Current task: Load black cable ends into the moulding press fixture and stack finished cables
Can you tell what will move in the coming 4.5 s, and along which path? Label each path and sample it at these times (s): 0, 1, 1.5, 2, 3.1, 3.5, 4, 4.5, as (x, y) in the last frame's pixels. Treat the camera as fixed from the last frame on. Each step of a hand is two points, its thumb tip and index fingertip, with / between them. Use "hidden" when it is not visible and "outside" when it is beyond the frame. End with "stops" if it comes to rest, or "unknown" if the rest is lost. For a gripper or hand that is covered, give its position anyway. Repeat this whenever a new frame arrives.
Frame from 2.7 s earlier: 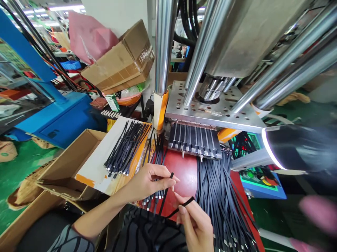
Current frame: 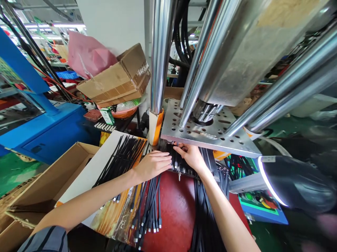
pair of flat black cables: hidden hidden hidden (143, 165) (188, 243) (185, 239) (184, 248) (173, 212)
left hand: (171, 167)/(173, 163) (177, 165)/(177, 150) (174, 141)/(176, 139) (138, 178)/(139, 173) outside (183, 231)/(184, 227) (194, 235)/(195, 244) (186, 183)/(185, 186)
right hand: (173, 146)/(174, 145) (183, 156)/(176, 146) (183, 138)/(179, 131) (204, 229)/(209, 233) outside (180, 242)/outside (188, 244)/(180, 237) (165, 243)/outside

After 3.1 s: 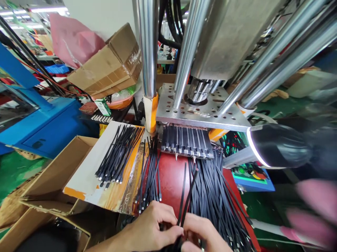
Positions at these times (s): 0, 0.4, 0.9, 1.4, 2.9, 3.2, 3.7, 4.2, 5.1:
pair of flat black cables: (184, 206) (181, 204) (180, 209) (169, 184) (185, 141) (182, 140) hidden hidden hidden
left hand: (183, 230)/(172, 239) (178, 197)/(180, 195) (187, 197)/(188, 205) (180, 158)/(180, 161) (180, 159)/(183, 146) (179, 159)/(182, 147) (181, 140)/(183, 131) unknown
right hand: (178, 236)/(183, 239) (177, 206)/(179, 221) (183, 207)/(176, 202) (164, 209)/(168, 220) (189, 146)/(182, 141) (184, 148)/(182, 144) (186, 132)/(182, 127) (183, 121)/(181, 113) (205, 196)/(205, 203)

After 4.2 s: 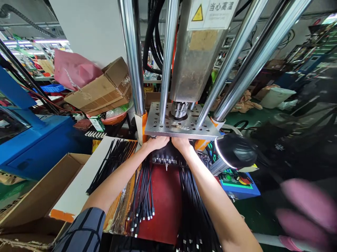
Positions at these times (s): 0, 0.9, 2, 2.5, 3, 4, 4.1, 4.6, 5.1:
pair of flat black cables: hidden (135, 191) (164, 207) (166, 211) (178, 172) (182, 154) stops
right hand: (171, 134)/(169, 127) (193, 202)/(195, 210) (162, 216)/(163, 231) (167, 203)/(166, 210) unknown

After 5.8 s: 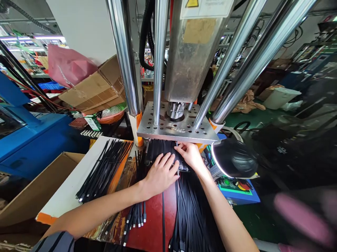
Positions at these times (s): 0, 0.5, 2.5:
left hand: (178, 175)/(178, 161) (180, 162)/(177, 148) outside
right hand: (175, 146)/(175, 146) (184, 151)/(176, 145) outside/(160, 245)

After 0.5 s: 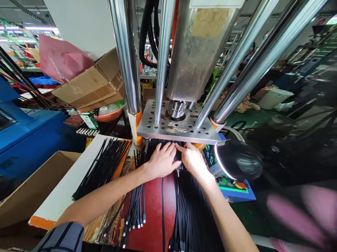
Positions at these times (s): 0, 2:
left hand: (181, 162)/(178, 148) outside
right hand: (184, 151)/(176, 145) outside/(162, 249)

